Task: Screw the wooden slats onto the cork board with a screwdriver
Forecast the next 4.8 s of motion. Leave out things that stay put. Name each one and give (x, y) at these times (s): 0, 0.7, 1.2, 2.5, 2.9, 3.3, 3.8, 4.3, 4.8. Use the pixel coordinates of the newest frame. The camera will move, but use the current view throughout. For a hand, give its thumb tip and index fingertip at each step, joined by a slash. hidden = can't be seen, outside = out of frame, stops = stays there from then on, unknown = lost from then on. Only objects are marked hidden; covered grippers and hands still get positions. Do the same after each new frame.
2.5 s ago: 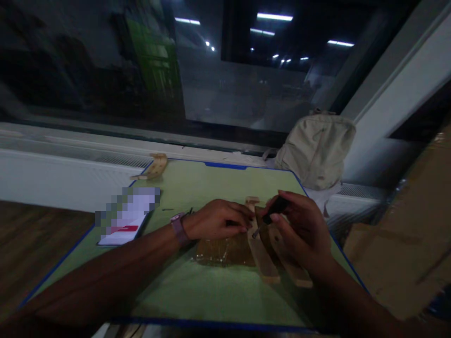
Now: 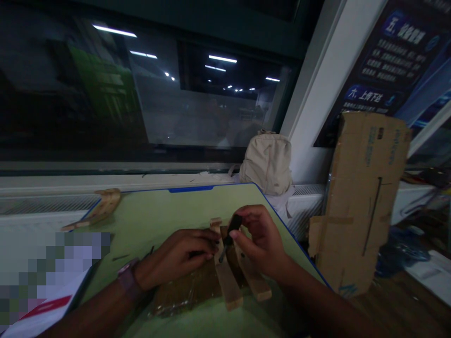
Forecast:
black-handled screwdriver: (232, 232) (233, 234) (231, 237) (232, 238) (226, 239) (226, 233) (228, 238) (231, 238) (232, 235)
right hand: (234, 232)/(237, 216) (234, 232)/(235, 219) (236, 237)/(233, 225) (234, 240)/(228, 223) (235, 234)/(229, 222) (237, 233)/(227, 216) (233, 241)/(224, 221) (233, 245)/(226, 222) (231, 236)/(234, 218)

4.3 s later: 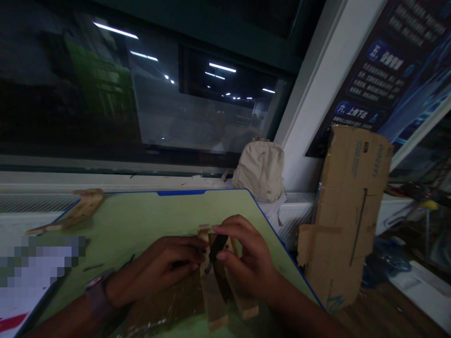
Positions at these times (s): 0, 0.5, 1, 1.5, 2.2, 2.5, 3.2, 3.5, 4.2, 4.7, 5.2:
right hand: (218, 256)/(212, 231) (217, 246)/(222, 226) (219, 245)/(225, 230) (217, 248)/(217, 230) (220, 242)/(218, 230) (220, 244)/(208, 230) (213, 252)/(214, 235) (221, 246)/(209, 227) (220, 246)/(218, 231) (221, 241)/(214, 228) (224, 237)/(215, 226)

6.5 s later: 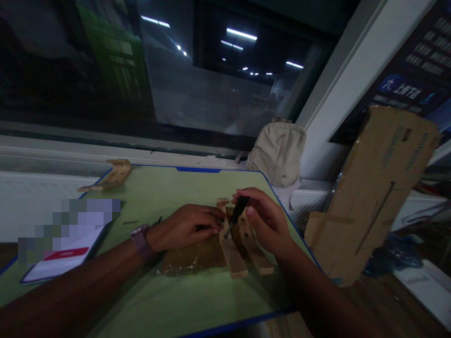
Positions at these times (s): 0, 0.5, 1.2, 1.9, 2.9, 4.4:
right hand: (245, 209)/(239, 193) (238, 220)/(241, 203) (240, 211)/(245, 190) (239, 216)/(242, 203) (242, 221)/(238, 205) (240, 208)/(250, 200)

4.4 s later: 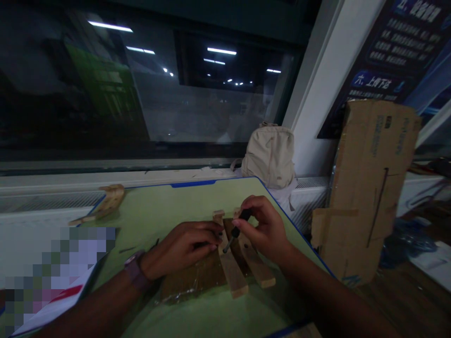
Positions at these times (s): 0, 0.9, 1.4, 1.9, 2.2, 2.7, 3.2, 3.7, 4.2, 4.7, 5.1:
black-handled screwdriver: (239, 226) (236, 227) (231, 227) (237, 229) (230, 232) (231, 225) (237, 227) (230, 228) (239, 225) (234, 231) (231, 225)
right hand: (233, 220)/(243, 211) (232, 222)/(236, 209) (240, 222)/(233, 214) (232, 231)/(238, 216) (238, 230)/(226, 217) (238, 224)/(231, 210) (232, 225)/(239, 210) (240, 220)/(232, 213) (235, 217)/(242, 209) (236, 227)/(235, 214) (239, 221)/(228, 201)

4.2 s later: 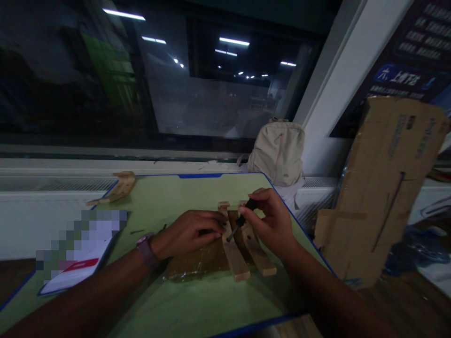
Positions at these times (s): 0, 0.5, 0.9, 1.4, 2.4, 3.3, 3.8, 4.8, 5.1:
right hand: (241, 208)/(248, 201) (241, 217)/(242, 205) (244, 212)/(235, 192) (244, 212)/(244, 206) (247, 211)/(241, 204) (245, 207)/(248, 204) (245, 213)/(239, 204) (241, 216)/(240, 206) (246, 214)/(234, 198)

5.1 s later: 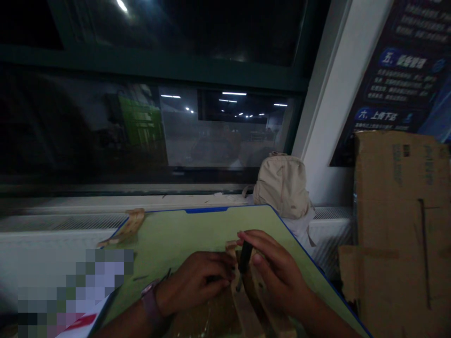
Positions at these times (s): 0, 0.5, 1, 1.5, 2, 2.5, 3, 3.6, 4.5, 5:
black-handled screwdriver: (244, 260) (247, 264) (251, 265) (247, 263) (247, 264) (244, 261) (249, 265) (249, 265) (247, 263) (249, 267)
right hand: (254, 256)/(241, 238) (253, 258)/(249, 249) (252, 254)/(249, 247) (249, 260)/(243, 246) (251, 261)/(242, 250) (253, 256)/(243, 244) (251, 259)/(248, 251) stops

